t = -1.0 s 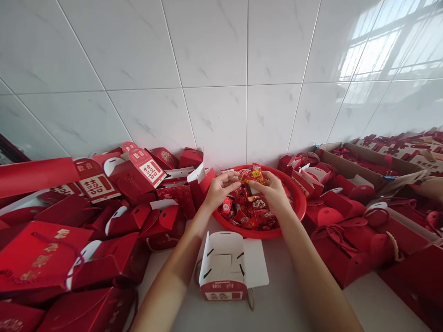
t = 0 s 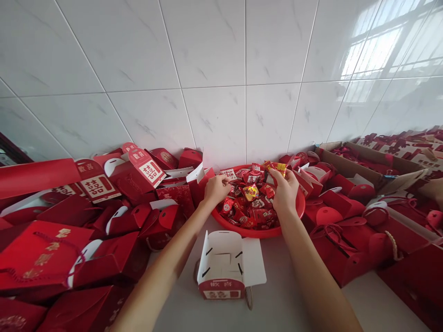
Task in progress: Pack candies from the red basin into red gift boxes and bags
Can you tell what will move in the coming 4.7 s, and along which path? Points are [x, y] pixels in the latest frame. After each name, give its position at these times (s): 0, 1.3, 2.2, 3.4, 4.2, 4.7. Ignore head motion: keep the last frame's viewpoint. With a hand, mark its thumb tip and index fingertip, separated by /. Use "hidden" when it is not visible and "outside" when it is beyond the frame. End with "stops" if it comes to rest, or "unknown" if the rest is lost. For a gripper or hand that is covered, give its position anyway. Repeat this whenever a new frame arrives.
handful of red and yellow candy packets: [276, 172] [265, 174] [256, 178] [254, 189] [239, 211] [227, 250]
small red and white wrapped candies: [226, 183] [222, 182] [228, 199] [226, 205] [221, 272] hidden
left hand: [226, 185]/[230, 183] [231, 180]/[227, 176] [235, 201]/[229, 209] [228, 209]/[235, 192] [214, 239]/[214, 227] [206, 235]/[210, 232]
right hand: [271, 168]/[277, 169] [260, 171]/[263, 170] [248, 177]/[249, 174] [244, 205]/[243, 182] [238, 219]/[234, 214] [228, 257]/[212, 245]

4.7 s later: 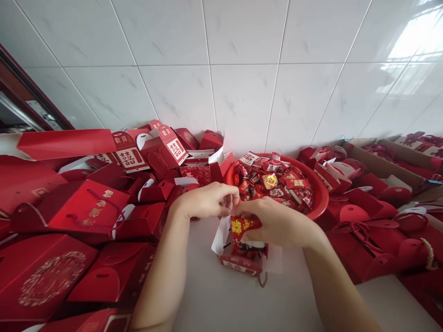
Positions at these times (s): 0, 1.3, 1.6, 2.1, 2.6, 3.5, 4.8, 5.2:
handful of red and yellow candy packets: [246, 229] [242, 245] stops
red and gold wrapped candies: hidden hidden [269, 184] [254, 172] [263, 167] [256, 179] [256, 182] [258, 179]
left hand: [228, 212]/[232, 210] [242, 185]/[247, 187] [244, 196]/[246, 190] [248, 177]/[255, 174] [259, 171]/[259, 182] [251, 165]/[237, 184] [259, 177]/[233, 189] [256, 169]/[232, 186]
right hand: [248, 234]/[233, 222] [260, 204]/[261, 207] [267, 189]/[265, 184] [257, 176]/[254, 165] [269, 161]/[270, 167] [261, 180]/[270, 193] [262, 185]/[262, 189] [261, 184]/[261, 188]

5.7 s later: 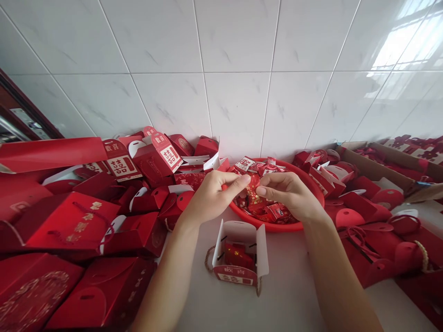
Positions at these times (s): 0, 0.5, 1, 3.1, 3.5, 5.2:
red gift box with rope handles: [237, 257] [237, 257] [237, 257] hidden [238, 267] [256, 270]
red and gold wrapped candies: [253, 188] [251, 185] [250, 191] [236, 251] [234, 253] [252, 267]
left hand: [251, 176]/[229, 197] [255, 193]/[245, 204] [254, 202]/[248, 205] unknown
right hand: [254, 191]/[261, 199] [254, 187]/[255, 193] [253, 189]/[256, 194] [247, 250]/[245, 264] [252, 254]/[246, 261] [261, 305]/[259, 270]

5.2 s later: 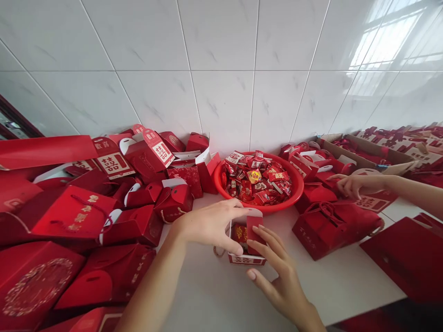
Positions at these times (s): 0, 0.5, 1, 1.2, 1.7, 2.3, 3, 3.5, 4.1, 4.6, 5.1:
red gift box with rope handles: [245, 243] [244, 244] [244, 246] [246, 249] [244, 250] [241, 251] [242, 252] [241, 251] [239, 255] stops
right hand: [250, 268]/[248, 243] [256, 267]/[249, 256] [258, 269]/[250, 259] [261, 262]/[253, 250] [259, 262]/[256, 262] [259, 261]/[256, 264] [259, 260]/[255, 262] [260, 264]/[258, 264] [256, 257]/[256, 263] [257, 252]/[257, 262] [256, 248]/[257, 251]

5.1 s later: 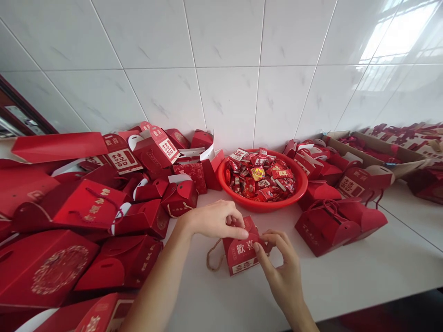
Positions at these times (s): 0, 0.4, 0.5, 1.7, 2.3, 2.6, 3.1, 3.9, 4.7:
red gift box with rope handles: [244, 249] [245, 245] [250, 244] [337, 218] [343, 215] stops
red gift box with double-happiness label: [155, 150] [155, 150] [155, 150] [155, 150] [155, 150] [150, 149] [152, 147] [244, 243] [241, 235]
left hand: [246, 235]/[241, 232] [239, 239]/[232, 226] [243, 237]/[236, 225] [310, 245]/[313, 227] [217, 175]/[220, 170] [168, 156]/[165, 149] [157, 135]/[151, 139] [243, 236]/[261, 242] [244, 230]/[240, 245]
right hand: [258, 242]/[259, 245] [270, 243]/[269, 241] [277, 244]/[275, 242] [319, 237]/[318, 226] [314, 223]/[314, 220] [276, 214]/[273, 213] [250, 230]/[242, 234] [280, 211]/[266, 201] [263, 225]/[269, 236]

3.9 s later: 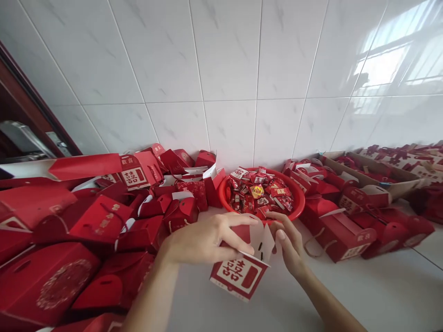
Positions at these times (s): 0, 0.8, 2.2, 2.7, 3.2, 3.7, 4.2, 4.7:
red gift box with double-happiness label: [242, 261] [240, 254] [234, 261] [234, 254] [237, 259] [234, 256] stops
left hand: [240, 253]/[257, 259] [242, 248]/[238, 263] [224, 258]/[229, 234] [236, 267]/[234, 224] [240, 286]/[241, 235] [234, 236]/[239, 214] [240, 197]/[246, 194] [242, 185]/[241, 188]
right hand: [276, 228]/[263, 219] [261, 242]/[267, 255] [252, 248]/[262, 251] [259, 240]/[265, 246] [280, 210]/[281, 217] [266, 218]/[254, 209] [256, 185]/[257, 191] [264, 187]/[260, 191]

